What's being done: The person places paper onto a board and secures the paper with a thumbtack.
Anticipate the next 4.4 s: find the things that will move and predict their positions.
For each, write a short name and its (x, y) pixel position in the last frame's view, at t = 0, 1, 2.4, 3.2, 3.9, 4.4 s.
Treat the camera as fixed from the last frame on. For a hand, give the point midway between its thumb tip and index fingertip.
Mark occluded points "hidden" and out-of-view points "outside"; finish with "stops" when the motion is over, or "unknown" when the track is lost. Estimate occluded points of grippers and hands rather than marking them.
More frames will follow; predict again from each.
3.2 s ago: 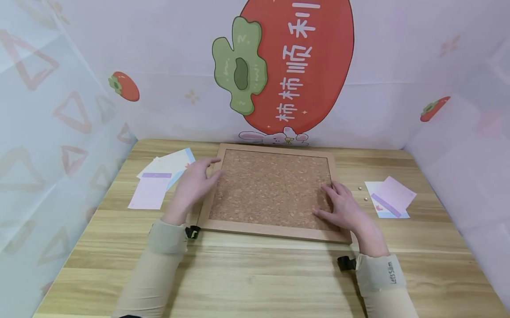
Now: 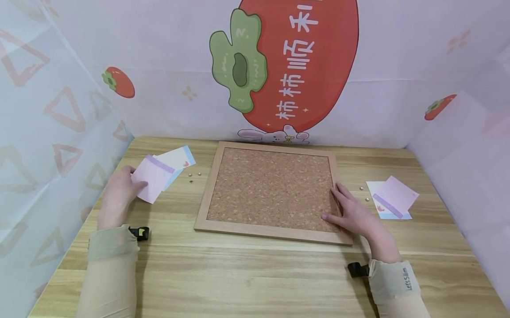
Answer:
pink note paper with purple stripe: (151, 178) (167, 165) (207, 166) (222, 172) (231, 171) (232, 172)
left hand: (134, 179) (151, 160) (191, 157) (209, 158) (222, 157) (225, 158)

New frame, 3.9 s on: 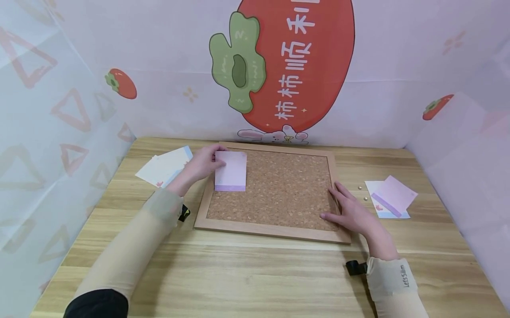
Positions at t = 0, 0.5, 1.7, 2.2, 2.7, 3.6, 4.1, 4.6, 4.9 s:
left hand: (222, 157) (225, 157) (227, 156) (227, 154) (228, 154) (230, 162) stops

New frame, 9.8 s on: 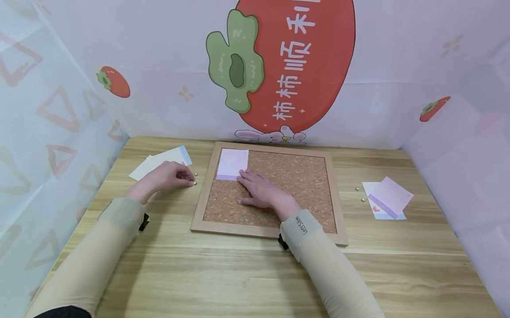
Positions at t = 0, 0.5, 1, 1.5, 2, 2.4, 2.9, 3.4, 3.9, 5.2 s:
gold thumbtack: (194, 183) (194, 183) (196, 183) (197, 180) (201, 177) (203, 174) (206, 173) (207, 175) (211, 167) (221, 160)
left hand: (187, 184) (190, 185) (190, 184) (190, 180) (193, 177) (195, 174) (199, 173) (200, 180) (203, 170) (214, 161)

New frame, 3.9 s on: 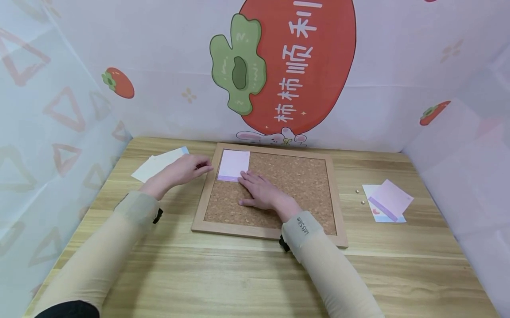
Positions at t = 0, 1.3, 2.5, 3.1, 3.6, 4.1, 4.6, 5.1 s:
gold thumbtack: (213, 168) (222, 160) (232, 161) (234, 163) stops
left hand: (205, 170) (216, 161) (228, 162) stops

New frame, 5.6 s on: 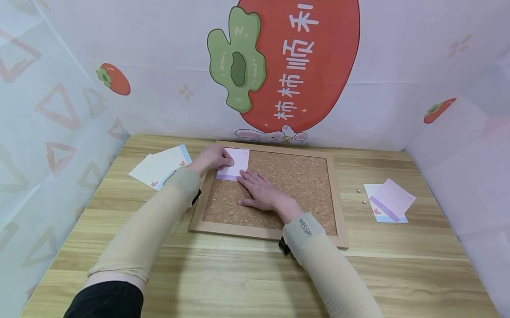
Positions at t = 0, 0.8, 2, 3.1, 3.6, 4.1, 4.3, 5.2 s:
left hand: (228, 164) (228, 165) (226, 165) (224, 165) (211, 170) (175, 169) (158, 168) (138, 173)

